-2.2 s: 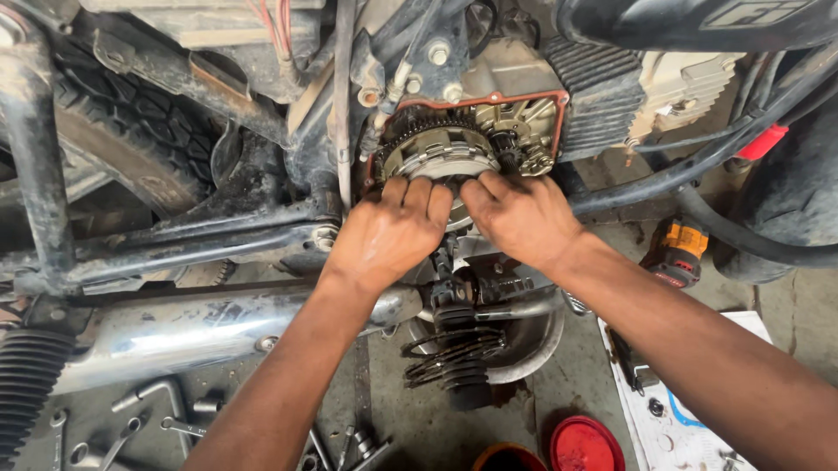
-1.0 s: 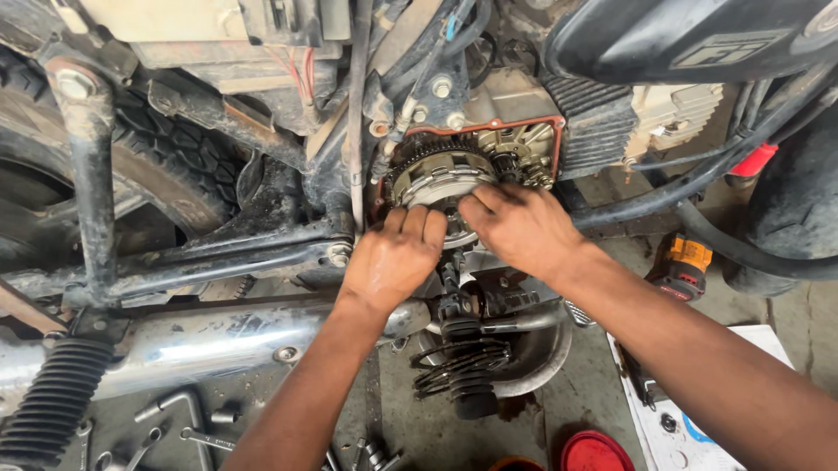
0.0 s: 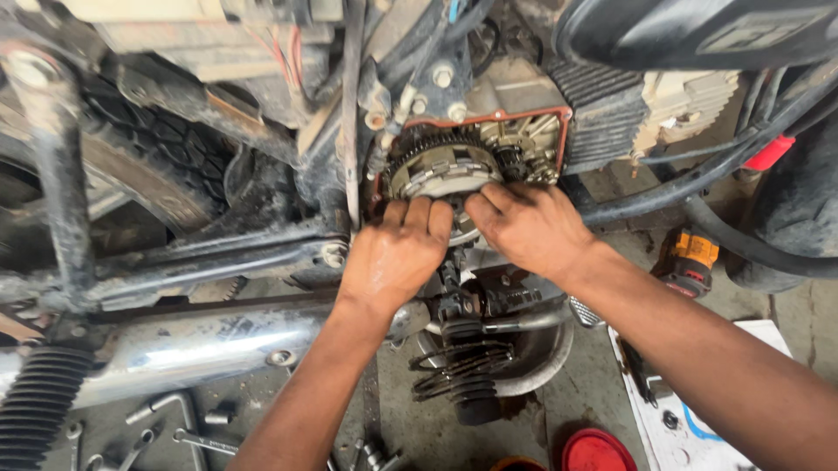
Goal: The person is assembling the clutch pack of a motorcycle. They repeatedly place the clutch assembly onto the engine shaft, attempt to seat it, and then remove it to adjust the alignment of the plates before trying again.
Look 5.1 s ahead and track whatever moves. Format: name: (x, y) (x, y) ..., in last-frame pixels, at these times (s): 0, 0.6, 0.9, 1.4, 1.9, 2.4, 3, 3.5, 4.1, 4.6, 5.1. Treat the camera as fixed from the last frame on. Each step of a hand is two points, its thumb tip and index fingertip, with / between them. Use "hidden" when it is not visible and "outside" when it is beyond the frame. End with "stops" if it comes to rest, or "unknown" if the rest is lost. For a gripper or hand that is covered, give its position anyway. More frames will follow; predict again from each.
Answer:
round silver clutch hub and plate pack: (452, 203) (451, 209) (458, 244) outside outside hidden hidden hidden outside outside outside
left hand: (423, 227)/(424, 229) (431, 241)/(431, 234) (422, 269)/(375, 232) outside outside/(378, 452) (236, 335)/(236, 312) (213, 286)/(213, 274) (210, 281)/(210, 274) (291, 461)/(421, 423) outside/(484, 367) outside/(543, 407)
right hand: (487, 219)/(487, 214) (493, 229)/(485, 217) (507, 259)/(488, 240) outside/(584, 454) outside (422, 209)/(400, 235) (408, 209)/(415, 221) (409, 244)/(429, 226) outside/(403, 427) outside/(584, 465) outside/(648, 451)

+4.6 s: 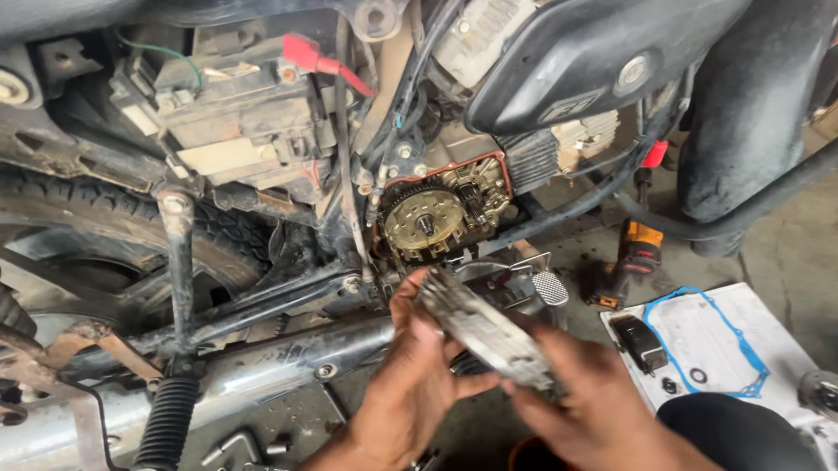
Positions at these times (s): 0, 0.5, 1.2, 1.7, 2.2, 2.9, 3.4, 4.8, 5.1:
round silver clutch hub and plate pack: (486, 334) (537, 353) (512, 354) (546, 395) (548, 392) (561, 398) (558, 407) (562, 437) (562, 443)
left hand: (419, 338)/(443, 278) (502, 369)/(497, 318) (459, 315)/(488, 294) (506, 362)/(503, 340) (503, 413)/(496, 365) (500, 422)/(493, 416) (489, 420)/(502, 389) (514, 454)/(530, 419) (519, 459)/(529, 435)
right hand: (513, 393)/(511, 331) (567, 382)/(548, 324) (535, 389)/(518, 348) (554, 360)/(542, 342) (561, 361)/(543, 334) (575, 392)/(571, 313) (572, 416)/(555, 319) (542, 460)/(533, 340) outside/(526, 350)

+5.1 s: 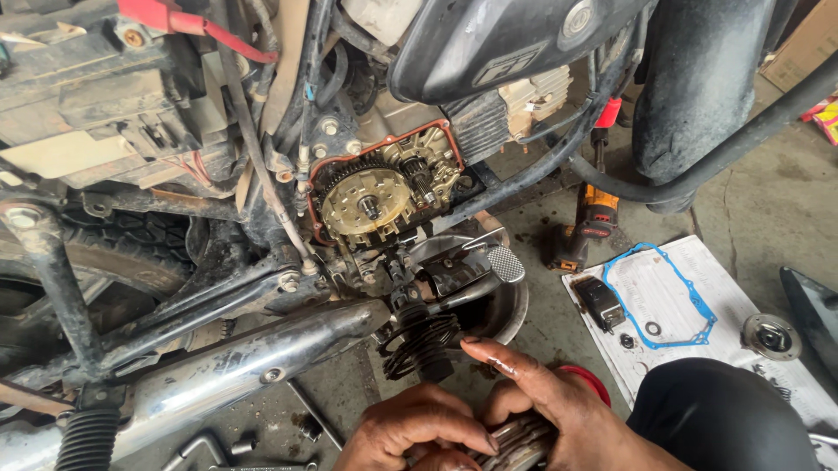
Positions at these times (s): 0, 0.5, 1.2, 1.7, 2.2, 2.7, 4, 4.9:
round silver clutch hub and plate pack: (516, 446) (485, 426) (459, 427) (457, 455) (440, 389) (440, 376) (414, 274) (385, 213)
left hand: (471, 468)/(481, 442) (476, 454)/(474, 386) (432, 446)/(435, 413) (436, 467)/(432, 432) (410, 410)/(387, 329) (413, 386)/(382, 317) (378, 301)/(387, 275) (369, 238)/(374, 221)
right hand: outside/(476, 346) (496, 446)/(482, 310) (493, 427)/(465, 394) (493, 463)/(464, 438) (488, 384)/(457, 356) (475, 378)/(452, 355) (445, 266)/(432, 258) (425, 218)/(411, 207)

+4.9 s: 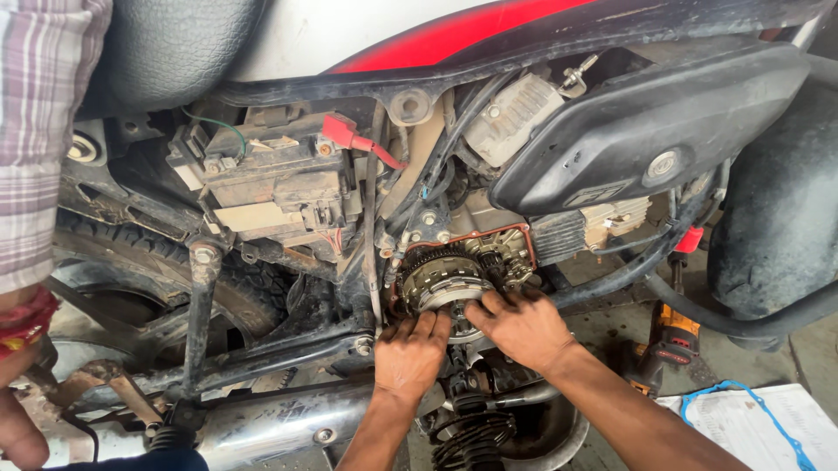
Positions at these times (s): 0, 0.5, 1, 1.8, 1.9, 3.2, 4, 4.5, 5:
left hand: (433, 328)/(441, 311) (424, 325)/(427, 325) (427, 326)/(429, 320) (426, 334)/(429, 331) stops

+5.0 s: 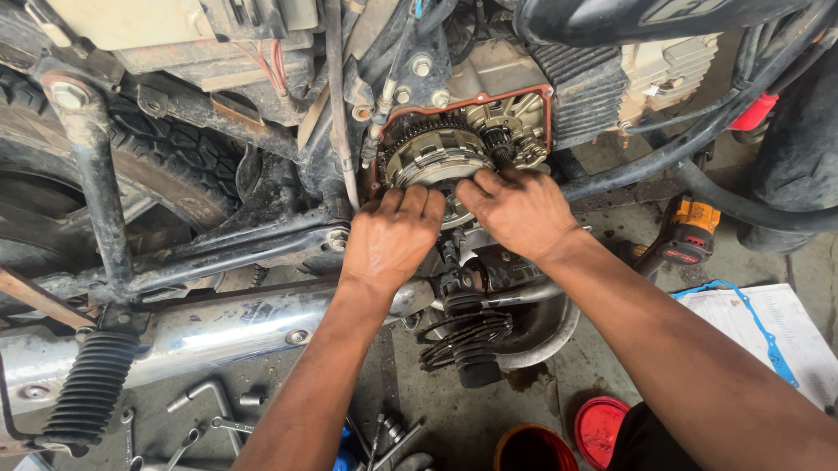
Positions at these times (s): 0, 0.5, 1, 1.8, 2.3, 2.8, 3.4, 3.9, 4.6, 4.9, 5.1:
right hand: (479, 202)/(471, 193) (481, 200)/(477, 193) (479, 198)/(476, 192) (477, 196)/(473, 189) (475, 198)/(471, 189) (474, 193)/(475, 191) (476, 192)/(479, 189) (468, 186)/(476, 191) stops

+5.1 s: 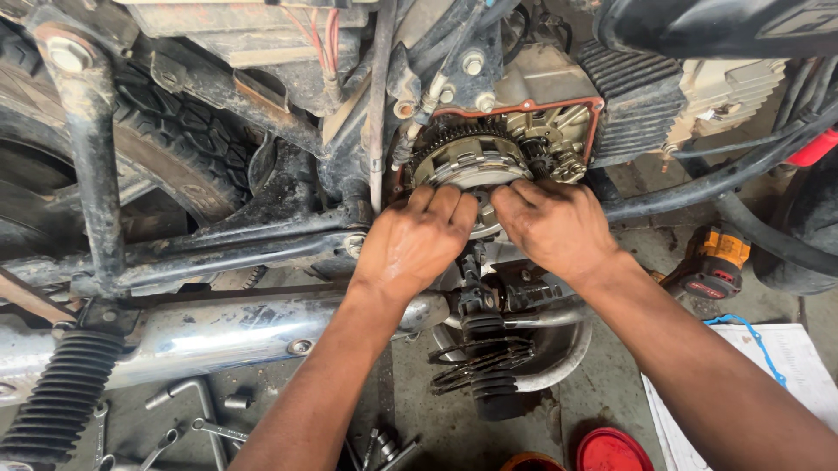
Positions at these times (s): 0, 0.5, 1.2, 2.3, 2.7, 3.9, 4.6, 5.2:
right hand: (503, 203)/(513, 208) (504, 204)/(513, 208) (501, 204)/(505, 205) (503, 201)/(512, 206) (501, 204)/(511, 206) (506, 240)/(511, 215) (463, 242)/(481, 243) (467, 243)/(484, 241)

